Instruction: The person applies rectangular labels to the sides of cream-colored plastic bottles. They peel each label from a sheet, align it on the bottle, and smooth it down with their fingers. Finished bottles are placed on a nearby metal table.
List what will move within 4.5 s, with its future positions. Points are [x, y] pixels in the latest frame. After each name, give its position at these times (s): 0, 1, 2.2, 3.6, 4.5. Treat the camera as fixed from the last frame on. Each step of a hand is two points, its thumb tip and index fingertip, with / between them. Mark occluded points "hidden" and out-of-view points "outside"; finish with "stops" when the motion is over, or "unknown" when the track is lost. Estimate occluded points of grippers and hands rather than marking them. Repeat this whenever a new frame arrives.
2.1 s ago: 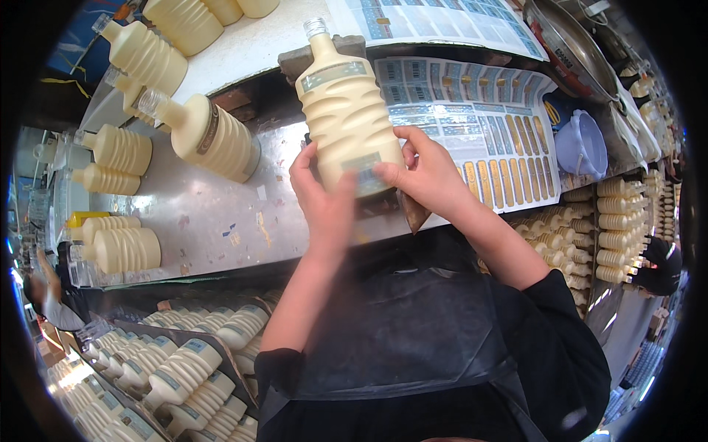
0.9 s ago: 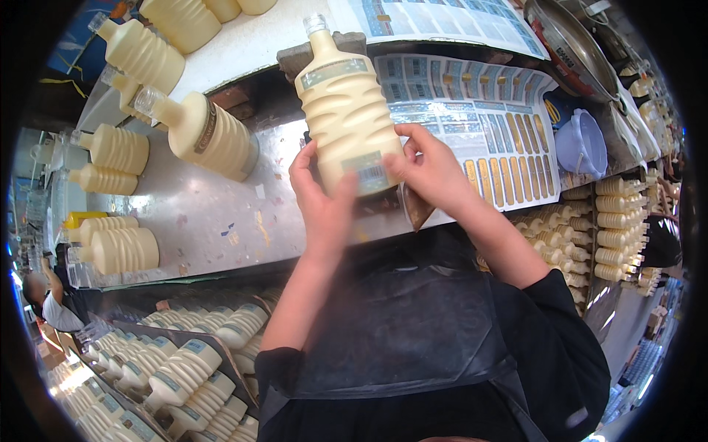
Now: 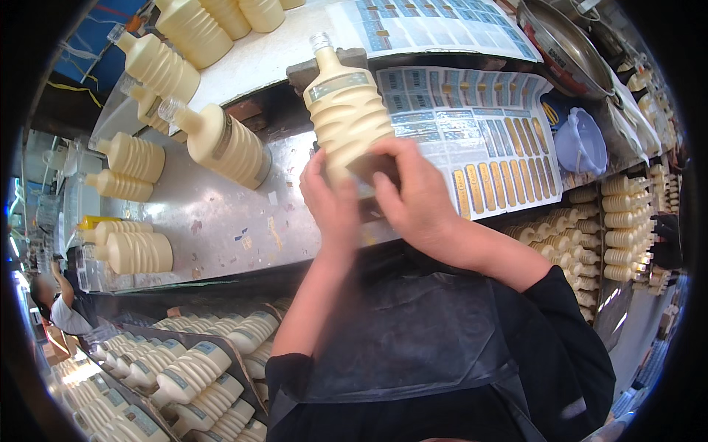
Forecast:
cream ribbed bottle: [347, 119] [357, 124] [355, 128] [156, 174] [167, 166]
brown flat scraper: [372, 170] [356, 199] [345, 209] [442, 140] [429, 140]
blue barcode label: hidden [384, 168] [369, 178] hidden hidden
left hand: [350, 174]/[320, 151] [317, 164]/[329, 145] [305, 86]/[318, 79] [141, 148]/[133, 162] [111, 140]/[99, 147]
right hand: [380, 177]/[377, 157] [372, 225]/[369, 218] [380, 215]/[368, 204] [446, 128]/[440, 112] [430, 127]/[426, 113]

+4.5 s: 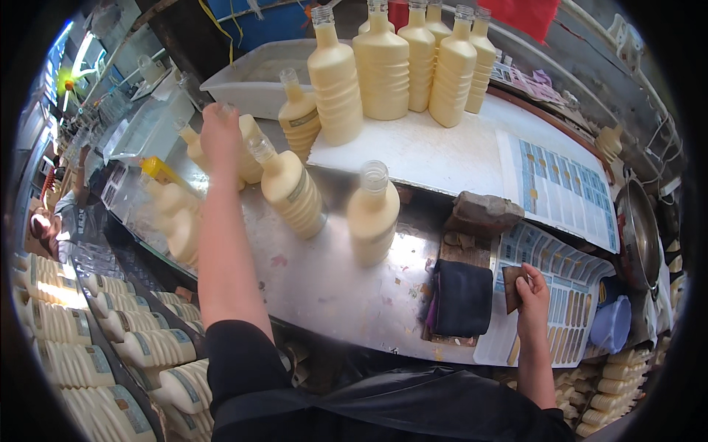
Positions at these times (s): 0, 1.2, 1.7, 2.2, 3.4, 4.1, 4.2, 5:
cream ribbed bottle: [248, 149] [477, 261] [471, 263] [475, 260] [497, 269] stops
brown flat scraper: [512, 288] [500, 324] [521, 354] hidden [512, 387] [517, 311] [515, 311] [506, 288]
long gold label: [518, 343] [518, 343] [518, 343] [513, 340] [524, 331] [497, 253] [497, 253] [486, 234]
left hand: [234, 110]/[216, 105] [476, 254]/[458, 216] [468, 267]/[443, 227] [462, 283]/[436, 238] [508, 330]/[513, 321] [486, 242]/[486, 238] [487, 242]/[487, 237] [474, 229]/[466, 230]
right hand: [520, 279]/[521, 265] [486, 289]/[478, 265] [526, 323]/[528, 313] [500, 370]/[507, 356] [521, 346]/[523, 323] [508, 259]/[506, 252] [507, 262]/[504, 253] [506, 236]/[500, 241]

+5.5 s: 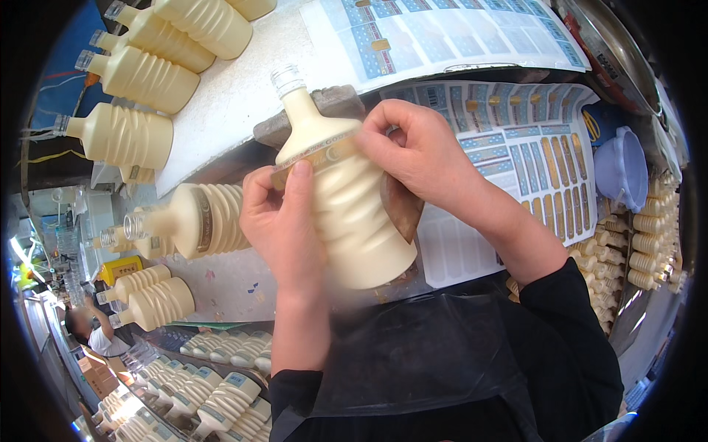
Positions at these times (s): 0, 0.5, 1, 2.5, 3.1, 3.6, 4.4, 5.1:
brown flat scraper: [403, 208] [399, 208] [406, 199] [354, 152] [378, 130] [398, 206] [388, 202] [387, 201]
left hand: [300, 165]/[293, 169] [294, 167]/[291, 169] [293, 167]/[290, 168] [299, 165]/[295, 168] [294, 163]/[291, 165] [280, 164]/[283, 162] [298, 156]/[307, 145] [287, 159]/[304, 142]
right hand: [358, 141]/[367, 145] [358, 138]/[369, 144] [362, 132]/[367, 132] [369, 131]/[363, 105] [390, 121]/[379, 98] [342, 147]/[367, 120] [334, 148]/[364, 120] [336, 147]/[363, 124]

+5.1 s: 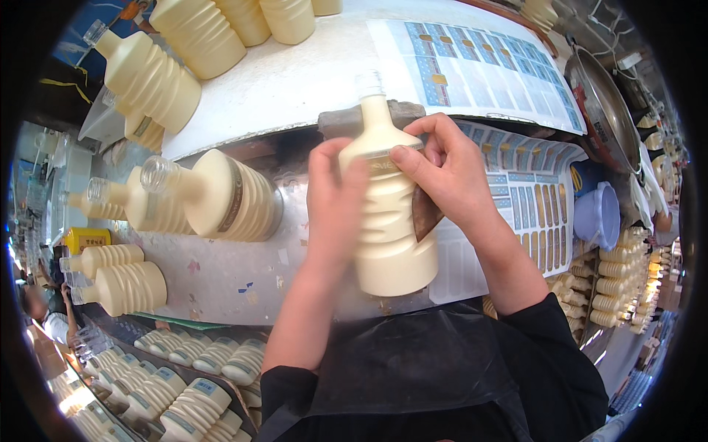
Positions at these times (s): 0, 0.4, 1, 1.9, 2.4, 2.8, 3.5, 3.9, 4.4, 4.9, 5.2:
brown flat scraper: [425, 213] [430, 213] [429, 212] [362, 208] [374, 175] [363, 177] [378, 130] [362, 145] [375, 129] [426, 113] [399, 123]
long gold label: [382, 165] [385, 164] [386, 163] [394, 162] [403, 156] [399, 156] [390, 163] [378, 165] [364, 167] [378, 163] [368, 164]
left hand: [338, 155]/[351, 143] [335, 152]/[349, 143] [357, 150]/[353, 145] [333, 153]/[356, 143] [330, 154]/[357, 141] [316, 154]/[355, 142] [308, 154]/[353, 139] [305, 154]/[352, 140] [338, 151]/[349, 144] stops
right hand: [394, 154]/[412, 141] [398, 154]/[413, 140] [399, 154]/[415, 140] [404, 218]/[391, 205] [408, 216]/[381, 195] [388, 216]/[364, 202] [389, 143]/[383, 124] [370, 146]/[384, 131] [386, 114]/[394, 92] [430, 103]/[432, 86] [410, 110]/[414, 91]

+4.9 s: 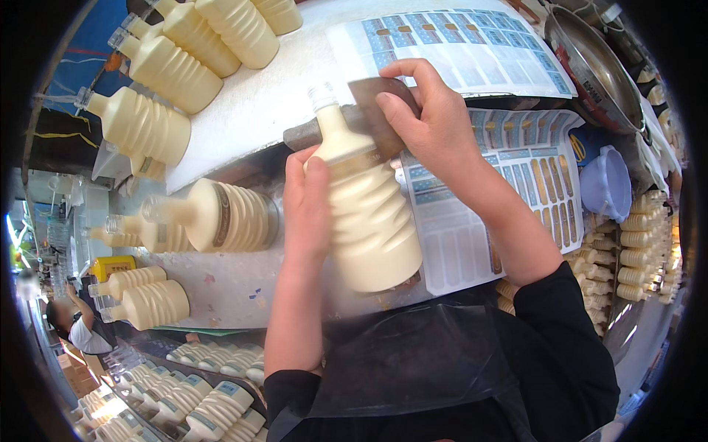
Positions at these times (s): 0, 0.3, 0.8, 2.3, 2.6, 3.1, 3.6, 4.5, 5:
cream ribbed bottle: [364, 208] [360, 211] [358, 207] [372, 211] [371, 209] [364, 206] [363, 202] [361, 165] [369, 202]
brown flat scraper: [383, 110] [358, 126] [387, 106] [333, 120] [336, 129] [384, 115] [383, 136] [374, 139] [368, 141]
left hand: [314, 157]/[323, 148] [312, 160]/[322, 150] [295, 167]/[321, 151] [309, 168]/[335, 141] [314, 166]/[338, 147] [302, 169]/[332, 158] [373, 220]/[324, 165] [380, 212]/[335, 169] [389, 219]/[332, 163]
right hand: [381, 100]/[385, 82] [365, 111]/[369, 91] [389, 97]/[392, 78] [330, 103]/[329, 87] [338, 110]/[337, 91] [389, 103]/[389, 86] [395, 126]/[392, 106] [318, 228]/[318, 222] [375, 145]/[375, 123]

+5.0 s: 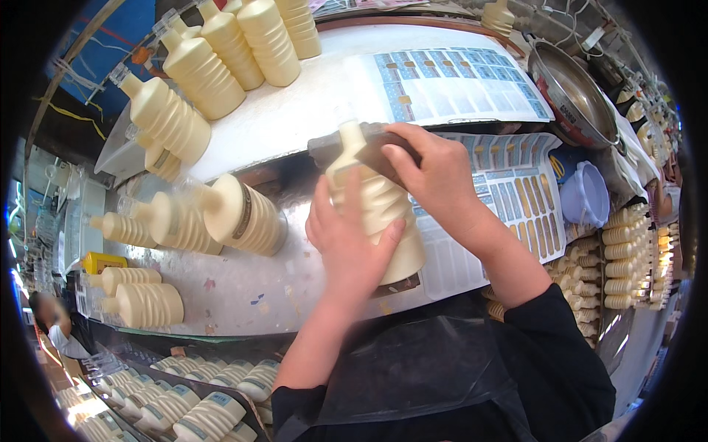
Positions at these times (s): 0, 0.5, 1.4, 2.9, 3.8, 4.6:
cream ribbed bottle: [376, 208] [369, 208] [371, 209] [360, 213] [368, 208] [369, 208]
brown flat scraper: [379, 152] [403, 159] [418, 182] hidden hidden hidden
blue label with gold patch: [402, 101] [402, 101] [398, 99] [400, 110] [403, 107] [393, 252]
left hand: [393, 224]/[346, 171] [386, 225]/[320, 176] [391, 239]/[331, 205] [374, 253]/[317, 216] [384, 245]/[328, 209] [338, 257]/[334, 223]
right hand: [386, 156]/[386, 139] [407, 154]/[406, 139] [403, 140]/[394, 123] [563, 81]/[566, 91] [423, 138]/[413, 121] [424, 258]/[404, 259]

